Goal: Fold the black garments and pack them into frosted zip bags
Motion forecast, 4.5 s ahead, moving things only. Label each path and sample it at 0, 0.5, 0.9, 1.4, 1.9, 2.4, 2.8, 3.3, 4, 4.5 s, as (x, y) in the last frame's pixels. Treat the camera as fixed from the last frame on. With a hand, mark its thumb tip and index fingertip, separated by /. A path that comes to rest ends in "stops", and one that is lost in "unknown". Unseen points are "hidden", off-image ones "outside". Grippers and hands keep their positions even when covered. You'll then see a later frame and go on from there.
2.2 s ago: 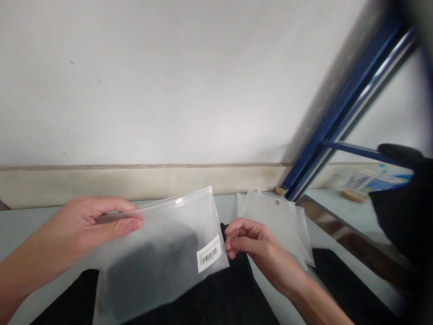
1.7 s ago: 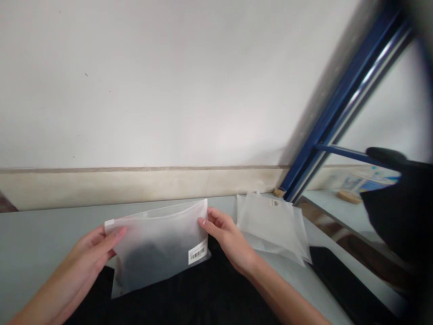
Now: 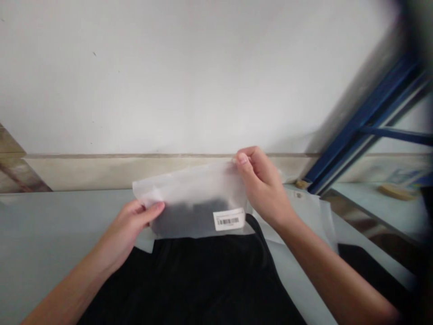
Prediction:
frosted zip bag with barcode label and black garment inside: (193, 202) (150, 179) stops
black garment: (200, 284) (200, 284) (200, 284) (202, 286) (197, 298) (200, 307) (197, 315) outside outside outside
left hand: (166, 203)/(168, 201) (135, 180)/(134, 180) (156, 222)/(154, 209) (188, 229)/(184, 214) (181, 221)/(183, 208) (174, 223)/(175, 223) (163, 244)/(163, 250) (174, 289)/(187, 267) outside unknown
right hand: (236, 157)/(232, 166) (240, 195)/(235, 193) (260, 203)/(254, 202) (246, 224)/(244, 224) (246, 230)/(237, 216) (248, 236)/(239, 232) (258, 244)/(256, 246) (258, 265)/(238, 246) outside (295, 314)/(276, 286)

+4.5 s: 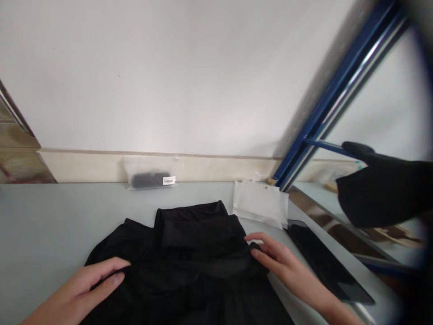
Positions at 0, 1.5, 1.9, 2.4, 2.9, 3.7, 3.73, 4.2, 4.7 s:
black garment: (193, 280) (200, 260) (192, 263) (176, 263) (170, 264) (142, 293) (135, 297) (123, 285) (184, 261)
right hand: (253, 249)/(245, 239) (212, 243)/(203, 223) (221, 241)/(211, 233) (232, 241)/(216, 229) (202, 252)/(185, 244) (154, 257)/(144, 251) (145, 264)/(138, 255) (125, 270)/(133, 260) (188, 221)/(191, 221)

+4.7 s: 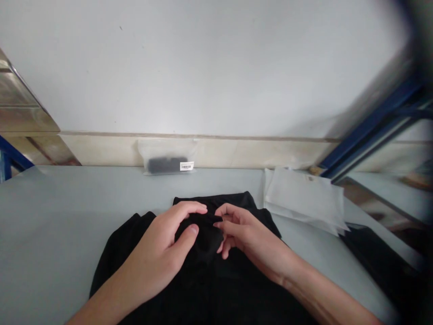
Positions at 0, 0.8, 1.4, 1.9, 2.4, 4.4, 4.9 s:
black garment: (206, 266) (217, 267) (212, 260) (218, 243) (231, 266) (212, 270) (205, 251)
left hand: (195, 224)/(208, 213) (191, 285)/(201, 248) (198, 262)/(211, 232) (181, 221)/(199, 227) (201, 234)/(201, 240) (194, 294)/(195, 280) (189, 243)/(191, 238)
right hand: (211, 221)/(215, 220) (238, 227)/(231, 221) (225, 274)/(214, 249) (196, 275)/(186, 257) (280, 245)/(256, 232) (247, 270)/(226, 271) (231, 263)/(213, 249)

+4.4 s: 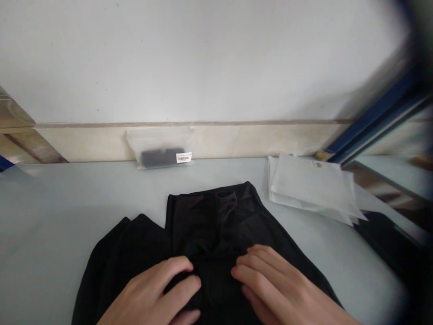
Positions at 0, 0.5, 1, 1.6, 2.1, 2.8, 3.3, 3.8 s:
black garment: (216, 275) (208, 251) (208, 229) (203, 202) (199, 213) (186, 232) (186, 232) (191, 240)
frosted ROCKBROS zip bag: (308, 183) (308, 183) (308, 183) (308, 183) (308, 183) (310, 182) (304, 190) (249, 238)
left hand: (197, 307)/(198, 287) (189, 242)/(191, 236) (195, 241)/(201, 229) (193, 197)/(192, 201) (193, 193)/(205, 193) (181, 196)/(195, 204) (181, 198)/(194, 206) (186, 207)/(194, 206)
right hand: (258, 276)/(232, 275) (238, 264)/(217, 248) (222, 231)/(210, 221) (217, 210)/(214, 209) (210, 206)/(199, 214) (270, 170)/(274, 165) (287, 168)/(278, 164) (215, 243)/(205, 237)

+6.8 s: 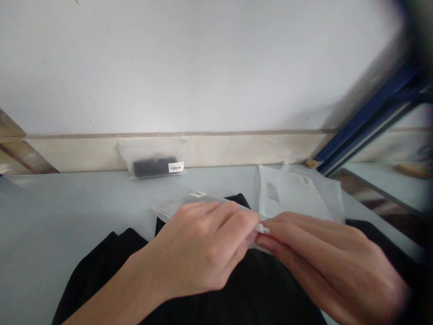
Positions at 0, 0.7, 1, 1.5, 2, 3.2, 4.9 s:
frosted ROCKBROS zip bag: (203, 200) (228, 159) (216, 158) (214, 155) stops
black garment: (237, 293) (237, 293) (237, 293) (237, 293) (215, 277) (219, 324) outside
left hand: (246, 228)/(252, 232) (185, 136)/(180, 145) (187, 138)/(183, 145) (181, 161)/(179, 160) (178, 218)/(177, 212) (160, 271)/(183, 270) (126, 320)/outside
right hand: (263, 248)/(258, 253) (283, 119)/(283, 140) (251, 137)/(251, 150) (254, 152)/(252, 154) (250, 211)/(247, 209) (304, 261)/(275, 247) (306, 292)/(309, 299)

